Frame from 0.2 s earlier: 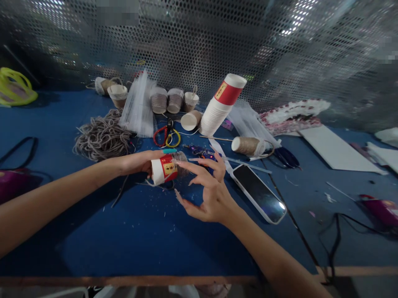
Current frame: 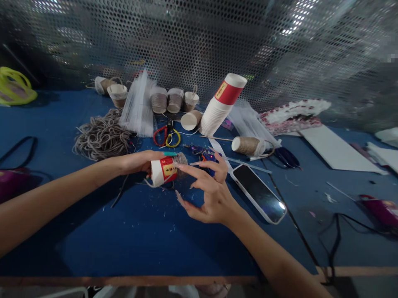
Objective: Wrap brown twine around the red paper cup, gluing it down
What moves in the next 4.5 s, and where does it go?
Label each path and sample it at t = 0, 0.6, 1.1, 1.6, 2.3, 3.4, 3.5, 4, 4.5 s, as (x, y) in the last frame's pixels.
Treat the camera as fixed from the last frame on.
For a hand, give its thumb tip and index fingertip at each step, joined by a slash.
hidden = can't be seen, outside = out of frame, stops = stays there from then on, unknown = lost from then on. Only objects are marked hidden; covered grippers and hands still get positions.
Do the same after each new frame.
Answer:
red and white paper cup partly wrapped in twine: (167, 169) (167, 168) (165, 163) (164, 161) (164, 160) stops
brown twine strand: (181, 163) (181, 162) (179, 158) (178, 157) stops
left hand: (168, 154)/(173, 166) (168, 153)/(172, 164) (165, 149)/(172, 161) (162, 147)/(172, 158) (162, 146)/(170, 160) (159, 142)/(167, 154) stops
right hand: (184, 195)/(192, 192) (185, 195)/(194, 195) (185, 194)/(192, 194) (187, 194)/(194, 198) (185, 195)/(190, 198) (187, 186)/(177, 163) (187, 187)/(178, 164) (187, 186)/(176, 164) (187, 187)/(178, 171)

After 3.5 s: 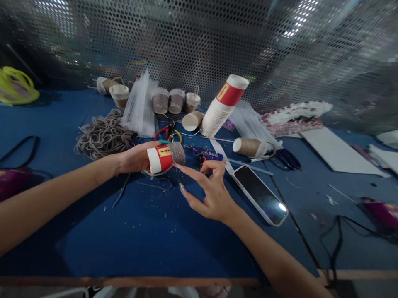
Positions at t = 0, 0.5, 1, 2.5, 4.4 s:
red and white paper cup partly wrapped in twine: (164, 157) (164, 157) (164, 159) (165, 160) (179, 167)
brown twine strand: (177, 153) (177, 153) (178, 156) (180, 158) (190, 155)
left hand: (161, 143)/(168, 155) (161, 142)/(169, 154) (161, 143)/(170, 155) (163, 147)/(173, 159) (170, 152)/(180, 165)
right hand: (188, 188)/(179, 164) (188, 187)/(178, 165) (189, 188)/(179, 172) (191, 189)/(184, 170) (174, 191)/(208, 153)

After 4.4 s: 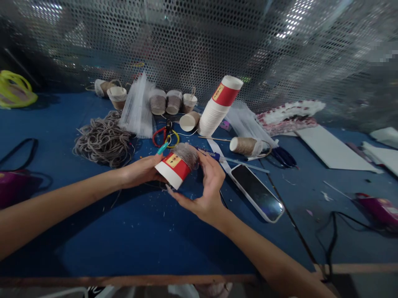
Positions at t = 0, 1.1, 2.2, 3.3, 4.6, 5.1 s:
red and white paper cup partly wrapped in twine: (177, 166) (164, 154) stops
brown twine strand: (187, 155) (163, 153) (162, 146) stops
left hand: (167, 152)/(178, 165) (170, 172)/(168, 153) (165, 159)/(169, 153) (170, 166)/(173, 157) (167, 167)/(171, 155) (167, 168)/(171, 154)
right hand: (172, 190)/(204, 152) (198, 163)/(211, 166) (197, 168)/(204, 168) (197, 170)/(206, 175) (202, 168)/(211, 173) (204, 168)/(210, 171)

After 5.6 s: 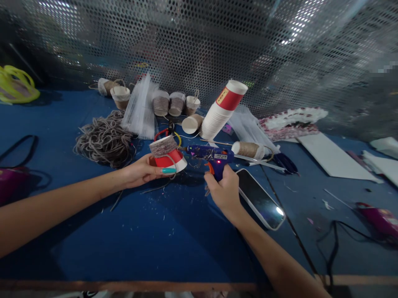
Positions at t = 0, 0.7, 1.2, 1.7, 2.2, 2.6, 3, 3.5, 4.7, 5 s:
red and white paper cup partly wrapped in twine: (168, 156) (168, 157) (164, 148) (168, 151) (173, 155) (173, 157) (176, 160) (177, 164) (161, 157) (158, 155)
brown twine strand: (164, 147) (164, 149) (162, 137) (175, 143) (180, 147) (181, 148) (184, 149) (186, 153) (175, 154) (170, 153)
left hand: (168, 171)/(171, 159) (168, 173)/(171, 159) (166, 161)/(166, 147) (159, 155)/(165, 154) (170, 163)/(172, 157) (168, 162)/(173, 160) (164, 161)/(176, 160) (163, 160)/(178, 161) (152, 142)/(163, 148) (148, 138)/(160, 150)
right hand: (207, 171)/(213, 175) (207, 171)/(214, 175) (204, 158)/(218, 165) (203, 168)/(210, 176) (182, 181)/(185, 177) (191, 182)/(194, 193) (204, 172)/(203, 184) (206, 171)/(206, 183) (215, 162)/(213, 165) (228, 162)/(229, 159)

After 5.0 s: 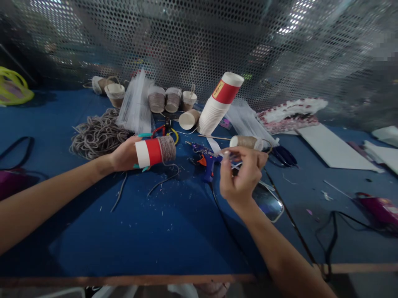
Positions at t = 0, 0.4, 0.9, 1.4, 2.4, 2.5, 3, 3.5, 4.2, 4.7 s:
red and white paper cup partly wrapped in twine: (155, 151) (161, 149) (161, 157) (161, 159) (162, 159) (164, 162) (174, 163) (171, 164) stops
brown twine strand: (167, 149) (166, 138) (165, 145) (165, 147) (166, 147) (168, 150) (177, 153) stops
left hand: (144, 135)/(156, 147) (150, 151)/(160, 152) (149, 164)/(169, 156) (149, 166)/(168, 157) (146, 166)/(167, 160) (149, 169)/(167, 164) (167, 176)/(177, 162) (159, 171)/(174, 168) (158, 173)/(174, 170) (158, 175)/(178, 165)
right hand: (224, 156)/(225, 153) (184, 197)/(180, 190) (187, 191)/(184, 190) (187, 190)/(185, 187) (192, 192)/(192, 185) (179, 196)/(206, 161) (173, 179)/(197, 151) (187, 190)/(197, 192) (195, 190)/(201, 194) (194, 191)/(194, 195)

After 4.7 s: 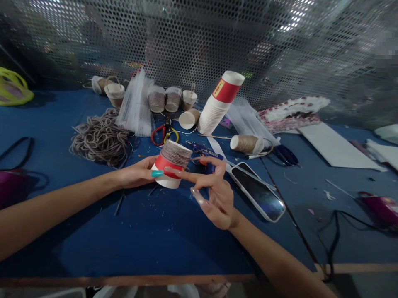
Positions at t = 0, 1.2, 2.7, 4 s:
red and white paper cup partly wrapped in twine: (171, 165) (170, 164) (173, 163) (163, 152)
brown twine strand: (176, 155) (175, 154) (175, 153) (163, 142)
left hand: (158, 175)/(178, 165) (171, 182)/(173, 157) (163, 179)/(176, 166) (157, 164)/(165, 153)
right hand: (195, 191)/(194, 195) (193, 186)/(185, 185) (176, 183)/(198, 158) (197, 160)/(208, 165)

